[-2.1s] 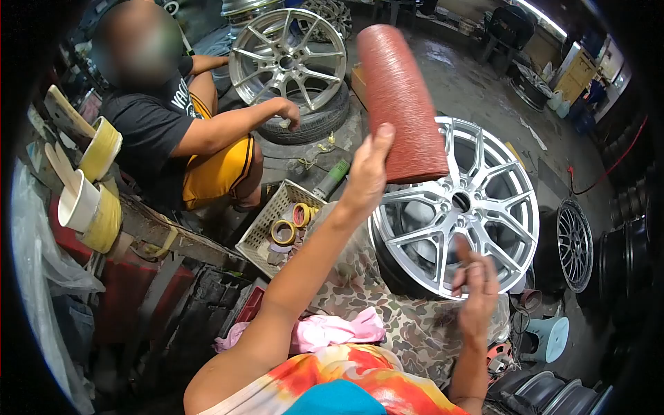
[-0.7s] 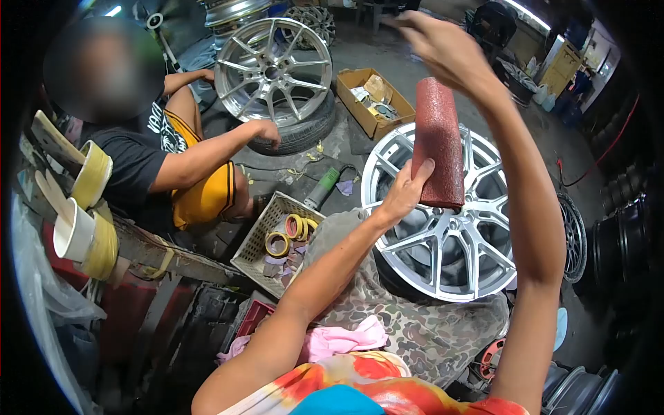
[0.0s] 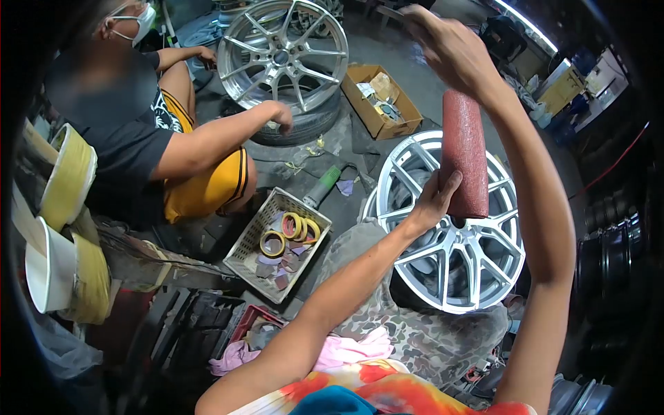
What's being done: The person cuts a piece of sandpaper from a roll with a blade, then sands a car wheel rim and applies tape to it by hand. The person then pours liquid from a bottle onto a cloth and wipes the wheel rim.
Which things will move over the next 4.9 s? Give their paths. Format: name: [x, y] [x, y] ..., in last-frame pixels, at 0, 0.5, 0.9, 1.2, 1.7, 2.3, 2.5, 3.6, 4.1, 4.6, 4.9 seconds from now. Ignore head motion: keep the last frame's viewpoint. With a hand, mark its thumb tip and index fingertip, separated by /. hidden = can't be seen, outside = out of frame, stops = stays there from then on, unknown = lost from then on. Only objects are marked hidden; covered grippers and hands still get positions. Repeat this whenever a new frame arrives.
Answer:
red sandpaper roll: [465, 154] [481, 169] [483, 183] [484, 180] [483, 176] [463, 102] [505, 122] [509, 171] [504, 179] [522, 183] [513, 183]
small metal blade: [392, 13] [555, 211] [520, 218] [508, 217] [500, 219] [506, 217] [512, 217] [517, 220] [522, 223] stops
left hand: [455, 170]/[458, 171] [473, 184]/[474, 183] [472, 196]/[474, 195] [473, 193]/[474, 190] [471, 191]/[473, 186] [456, 110]/[463, 109] [496, 134]/[498, 132] [497, 174]/[495, 174] [490, 184]/[489, 185] [507, 190]/[510, 195] [501, 194]/[503, 191]
right hand: [416, 30]/[410, 13] [552, 220]/[549, 209] [521, 225]/[518, 219] [509, 225]/[508, 220] [501, 224]/[501, 219] [507, 225]/[505, 219] [513, 224]/[511, 217] [516, 227]/[517, 223] [521, 229]/[522, 225] [522, 227]/[522, 221] [525, 227]/[524, 220]

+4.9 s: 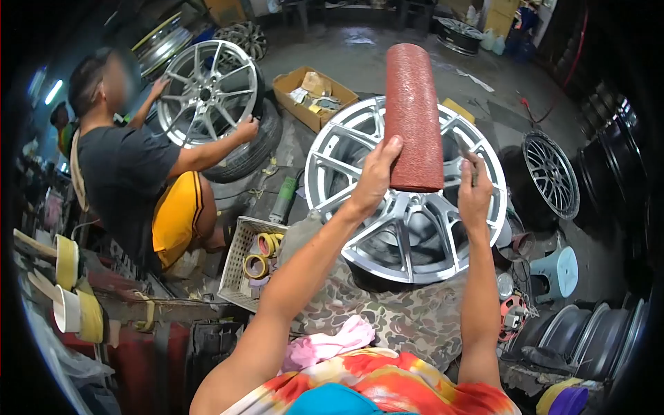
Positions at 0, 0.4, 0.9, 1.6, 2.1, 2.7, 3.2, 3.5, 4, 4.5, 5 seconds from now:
red sandpaper roll: [413, 117] [413, 118] [412, 116] [416, 118] [417, 117] [422, 121] [422, 121] [421, 121] [421, 121] [402, 126] [384, 103]
small metal blade: [465, 153] [462, 150] [467, 149] [469, 150] [470, 150] [471, 152] [471, 151] [471, 153] [495, 102] [279, 40] [441, 108]
left hand: [397, 136]/[411, 131] [400, 138]/[409, 132] [399, 137]/[408, 131] [404, 140]/[410, 134] [402, 141]/[409, 134] [404, 142]/[411, 136] [402, 140]/[412, 135] [400, 140]/[412, 137] [403, 139]/[412, 135] [385, 130]/[402, 132] [371, 118]/[386, 120]
right hand: [467, 159]/[465, 150] [465, 160]/[464, 154] [468, 161]/[467, 155] [470, 161]/[469, 153] [471, 161]/[471, 153] [472, 159]/[473, 152] [471, 160]/[473, 153] [470, 160]/[472, 153] [495, 115]/[495, 111] [288, 42]/[288, 33] [447, 118]/[439, 103]

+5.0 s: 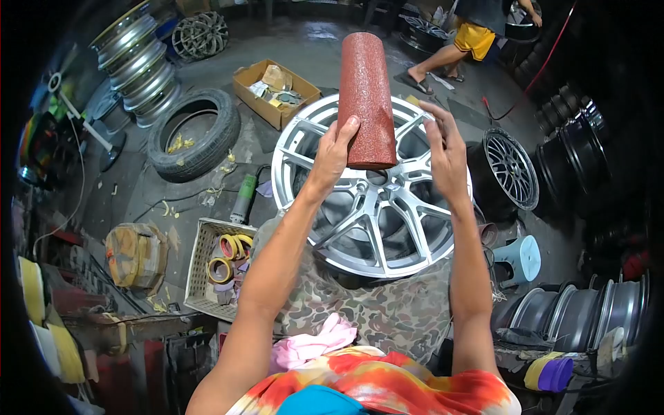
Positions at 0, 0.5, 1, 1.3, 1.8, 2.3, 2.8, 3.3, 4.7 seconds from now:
red sandpaper roll: [366, 101] [387, 113] [387, 112] [393, 117] [392, 120] [373, 93] [163, 184] [228, 251] [225, 259]
small metal blade: [425, 109] [416, 131] [409, 128] [415, 135] [415, 139] [396, 113] [255, 186] [244, 219] [248, 263]
left hand: [355, 115]/[365, 117] [375, 128]/[379, 128] [375, 131]/[378, 128] [380, 133]/[381, 130] [377, 140]/[375, 133] [351, 117]/[363, 109] [163, 208]/[166, 201] [222, 275]/[229, 261] [235, 285]/[231, 273]
right hand: [431, 119]/[423, 104] [424, 143]/[425, 124] [415, 148]/[415, 126] [420, 154]/[421, 132] [421, 160]/[423, 139] [406, 135]/[405, 107] [270, 188]/[270, 184] [243, 217]/[254, 208] [256, 267]/[271, 272]

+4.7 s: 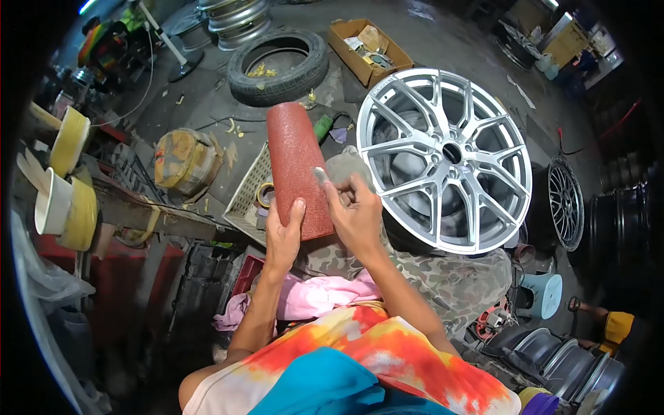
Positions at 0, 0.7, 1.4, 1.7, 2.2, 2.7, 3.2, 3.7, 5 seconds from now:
red sandpaper roll: [299, 171] [301, 174] [300, 174] [300, 175] [282, 160] [513, 212] [529, 299] [422, 322] hidden
small metal blade: [324, 179] [335, 201] [338, 208] [336, 202] [387, 204] [517, 270] hidden hidden hidden
left hand: [301, 197]/[298, 188] [297, 200]/[294, 185] [295, 200]/[295, 189] [294, 201]/[297, 189] [272, 186]/[283, 172] [488, 249]/[481, 207] [523, 302]/[532, 280] [478, 304]/[489, 307] [319, 164]/[333, 148]
right hand: [331, 185]/[343, 195] [341, 205]/[353, 210] [342, 214]/[353, 221] [338, 203]/[349, 210] [385, 211]/[390, 209] [518, 278]/[513, 271] [522, 313]/[522, 302] [417, 329]/[427, 326] [425, 310]/[425, 314]

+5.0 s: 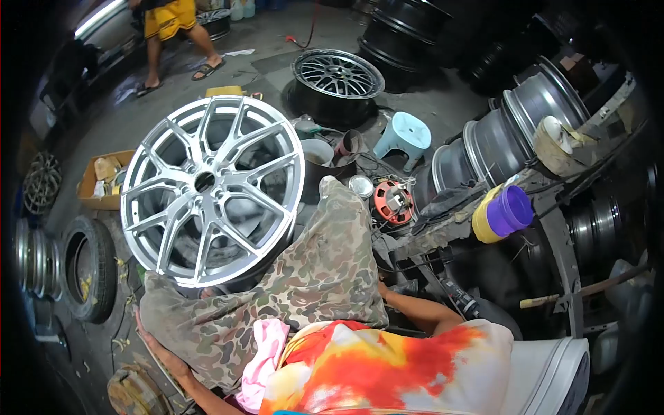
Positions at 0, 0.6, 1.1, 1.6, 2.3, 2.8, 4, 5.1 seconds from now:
small metal blade: hidden hidden [377, 174] [253, 93] [254, 130] [308, 140] [184, 214] [260, 175]
left hand: [143, 330]/[140, 306] [172, 318]/[143, 319] [150, 318]/[139, 305] [238, 174]/[230, 161] [131, 184]/[131, 187] [151, 185]/[150, 195] [169, 198]/[156, 213] [189, 182]/[183, 187]
right hand: [342, 273]/[348, 272] [327, 242]/[331, 241] [368, 169]/[366, 184] [235, 92]/[253, 106] [236, 132]/[250, 138] [306, 130]/[311, 141] [184, 225]/[150, 204] [258, 181]/[254, 172]

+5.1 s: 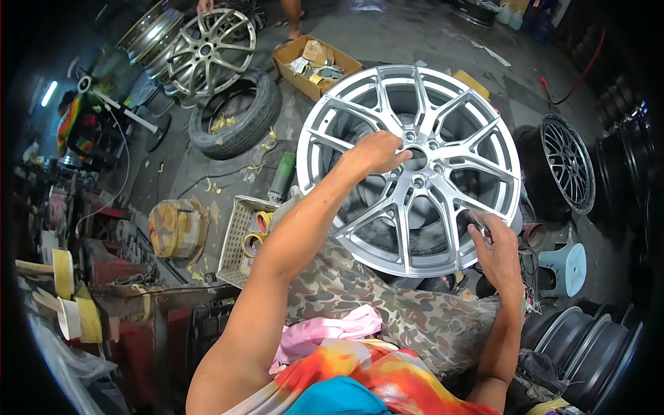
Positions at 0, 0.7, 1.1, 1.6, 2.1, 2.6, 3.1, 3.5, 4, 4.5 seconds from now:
small metal blade: [478, 223] [474, 224] [486, 220] [491, 221] [516, 226] [509, 248] [506, 258] [504, 257] [503, 233] [451, 186]
left hand: [409, 153]/[397, 149] [382, 136]/[372, 137] [395, 204]/[395, 190] [382, 190]/[384, 180] [404, 258]/[418, 250] [403, 235]/[405, 232] [428, 258]/[434, 253] [430, 278]/[441, 269] [429, 280]/[437, 266] [426, 256]/[436, 242]
right hand: [473, 227]/[476, 213] [468, 227]/[470, 217] [483, 222]/[485, 214] [487, 224]/[491, 217] [510, 228]/[517, 222] [510, 253]/[507, 249] [506, 261]/[507, 261] [505, 262]/[507, 259] [503, 240]/[505, 235] [451, 191]/[452, 185]

